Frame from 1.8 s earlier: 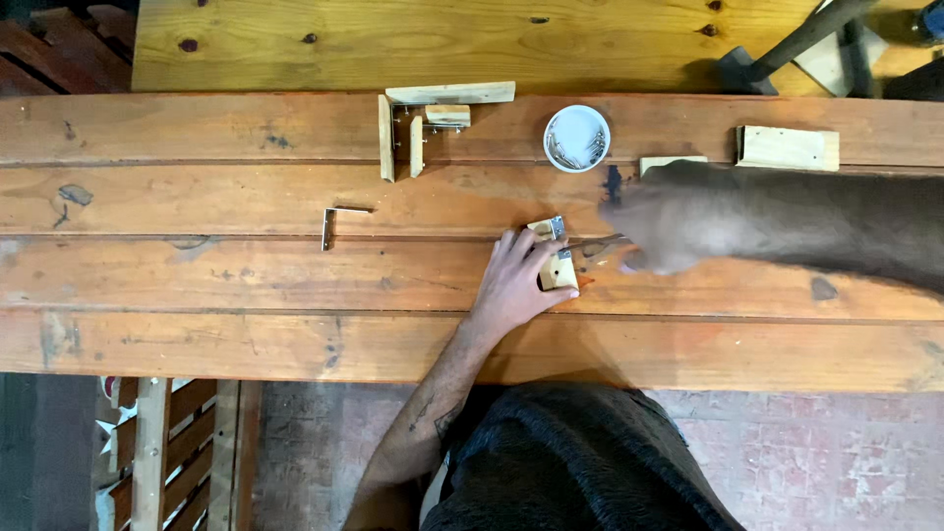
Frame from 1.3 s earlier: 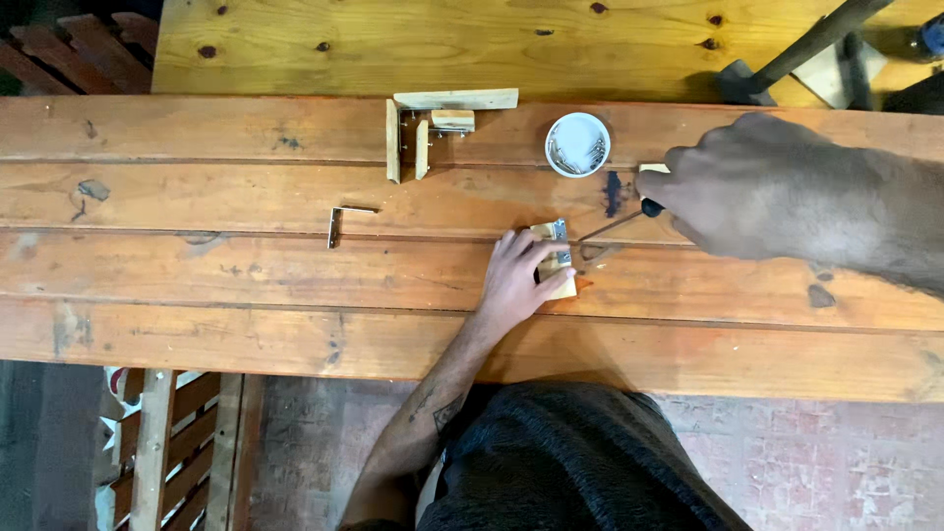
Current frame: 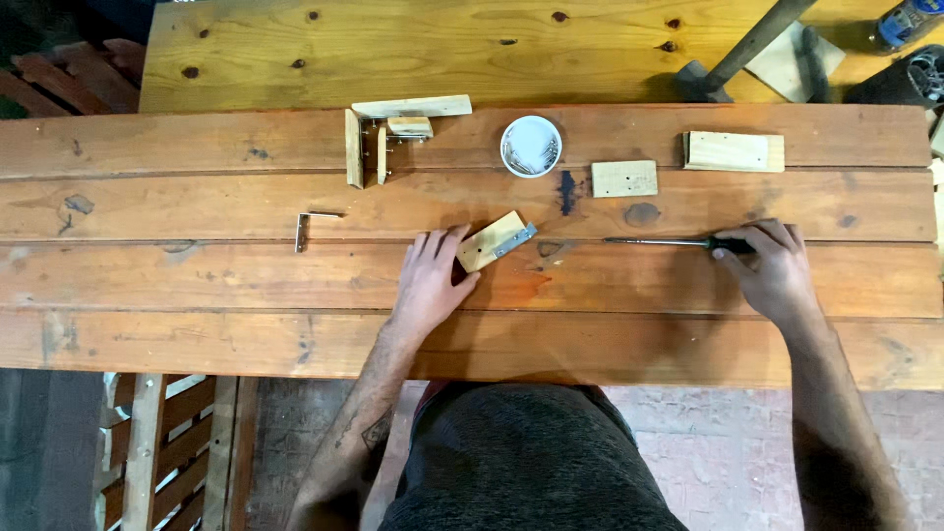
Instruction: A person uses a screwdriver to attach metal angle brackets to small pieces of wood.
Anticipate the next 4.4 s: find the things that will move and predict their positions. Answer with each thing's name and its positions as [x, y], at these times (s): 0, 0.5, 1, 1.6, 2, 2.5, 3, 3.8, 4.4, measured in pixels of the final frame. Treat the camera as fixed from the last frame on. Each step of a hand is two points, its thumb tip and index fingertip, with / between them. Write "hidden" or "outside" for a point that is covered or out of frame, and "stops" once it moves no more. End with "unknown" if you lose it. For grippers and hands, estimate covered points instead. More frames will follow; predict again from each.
screwdriver with black and green handle: [699, 242] [684, 219] stops
wood piece with metal angle bracket: [491, 240] [487, 232] [467, 234] [462, 239] [488, 206] [495, 216] [496, 216] [504, 214] [504, 213]
flat wood piece with drilled holes: [624, 178] [625, 176] [540, 218] [503, 235] [511, 238] [506, 250] stops
left hand: [477, 275]/[466, 223] [476, 254]/[472, 215] [467, 255]/[463, 205] [465, 256]/[472, 208] [464, 262]/[461, 244] [489, 267]/[480, 235] stops
right hand: [724, 249]/[723, 235] [655, 193]/[657, 180] [562, 234]/[559, 214] [519, 261]/[521, 253] [512, 273]/[515, 266] [508, 286]/[502, 273] [503, 285]/[504, 278] [497, 283]/[496, 276] [524, 151]/[523, 149]

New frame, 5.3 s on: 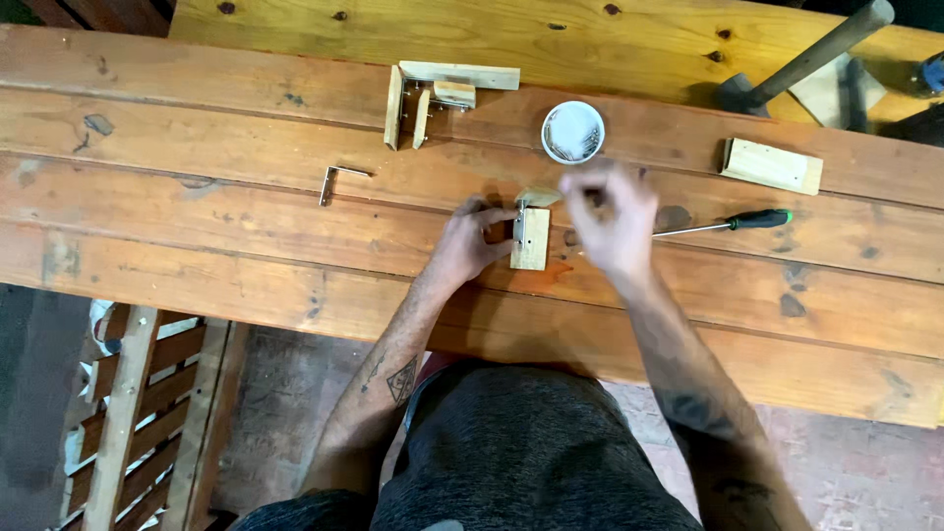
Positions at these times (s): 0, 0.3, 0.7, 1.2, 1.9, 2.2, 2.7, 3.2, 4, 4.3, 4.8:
screwdriver with black and green handle: [726, 224] [726, 224] [726, 224] [726, 224] [726, 224] [726, 224] [726, 224] [733, 228] [567, 193] [556, 198] [545, 201]
left hand: [513, 246]/[515, 216] [514, 243]/[518, 214] [512, 245]/[515, 216] [515, 240]/[518, 212] [516, 221]/[519, 210] [518, 222]/[519, 213] [514, 223]/[517, 211] [521, 221]/[520, 214] [512, 224]/[516, 212] stops
right hand: [568, 178]/[563, 179] [529, 226]/[531, 228] [526, 222]/[526, 229] [525, 246]/[518, 221] [522, 243]/[519, 220] [520, 259]/[518, 222] [637, 226]/[633, 207] [769, 242]/[762, 216] [590, 198]/[599, 154] [572, 203]/[565, 160] [565, 206]/[551, 168]

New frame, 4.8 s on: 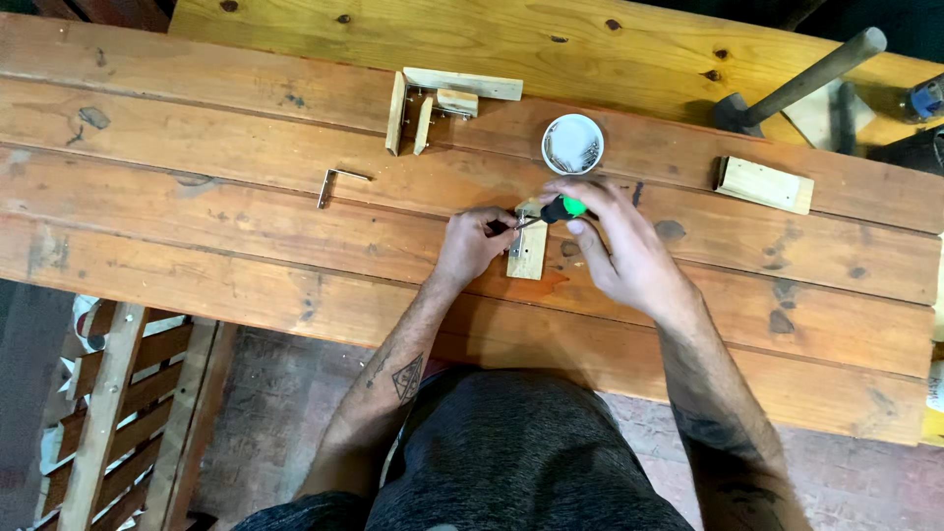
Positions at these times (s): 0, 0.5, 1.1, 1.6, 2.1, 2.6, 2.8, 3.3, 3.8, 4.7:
screwdriver with black and green handle: [552, 212] [547, 203] [534, 193] [529, 195] [524, 197] [536, 180] [531, 198] [521, 190] [505, 199] [522, 181]
right hand: [569, 218]/[557, 180] [568, 209]/[547, 174] [564, 201]/[543, 168] [540, 213]/[531, 172] [517, 206]/[533, 187] [540, 193]/[542, 172] [526, 208]/[541, 195] [522, 214]/[515, 192] [500, 214]/[501, 193] [521, 224]/[514, 205]

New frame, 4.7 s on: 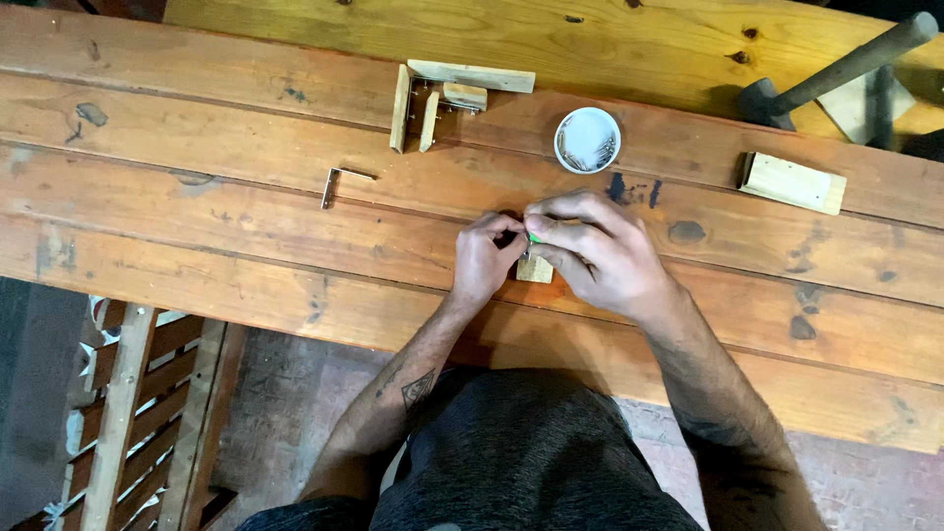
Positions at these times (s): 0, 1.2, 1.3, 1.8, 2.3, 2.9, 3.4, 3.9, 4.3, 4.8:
screwdriver with black and green handle: [533, 239] [552, 218] [562, 212] [543, 227] [549, 230] [549, 211] [553, 220] [561, 205] [555, 221] [546, 230]
right hand: [532, 244]/[524, 227] [555, 228]/[556, 205] [558, 228]/[570, 203] [538, 240]/[531, 210] [545, 238]/[545, 216] [545, 210]/[548, 178] [555, 221]/[547, 204] [542, 221]/[552, 186] [568, 227]/[547, 207] [529, 235]/[538, 219]

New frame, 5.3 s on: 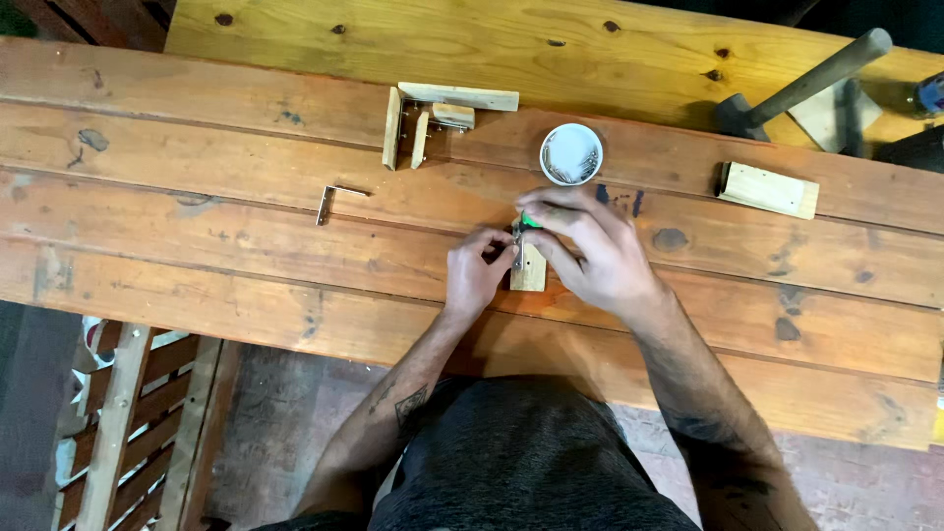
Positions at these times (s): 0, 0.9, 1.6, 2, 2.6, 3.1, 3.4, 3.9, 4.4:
right hand: [524, 229]/[521, 207] [516, 250]/[525, 231] [526, 233]/[533, 211] [531, 222]/[557, 213] [522, 243]/[533, 236] [539, 236]/[533, 215] [520, 247]/[528, 235] [528, 236]/[527, 205] [530, 236]/[537, 220]

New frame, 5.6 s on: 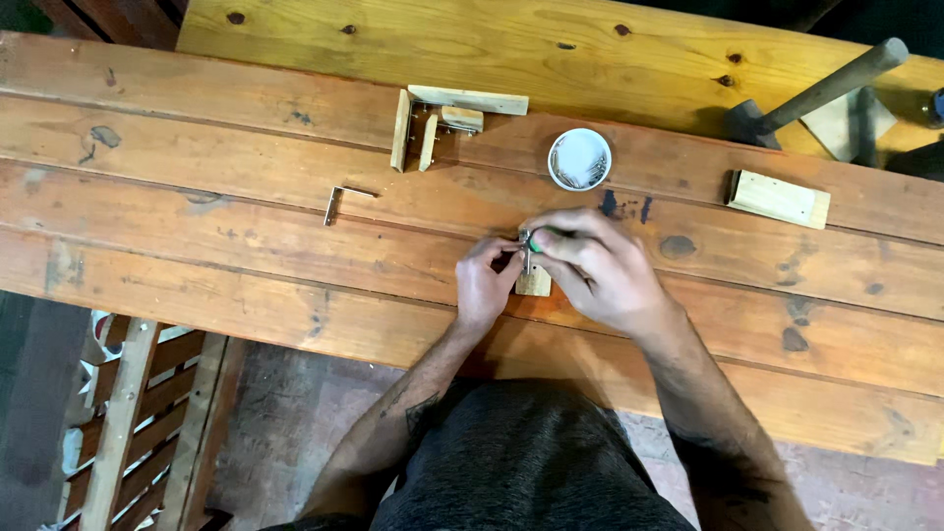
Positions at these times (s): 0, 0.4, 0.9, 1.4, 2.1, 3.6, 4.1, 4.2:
screwdriver with black and green handle: [534, 245] [538, 259] [736, 264] [712, 281] hidden [708, 283] stops
left hand: [520, 251]/[520, 248] [522, 249]/[523, 245] [524, 253]/[527, 245] [522, 259]/[528, 249] [522, 262]/[526, 246] stops
right hand: [532, 258]/[534, 249] [530, 263]/[540, 258] [781, 287]/[830, 298] [727, 304]/[753, 307] [575, 178]/[567, 174] [532, 280]/[537, 292] [530, 299]/[532, 284] [531, 293]/[531, 279]

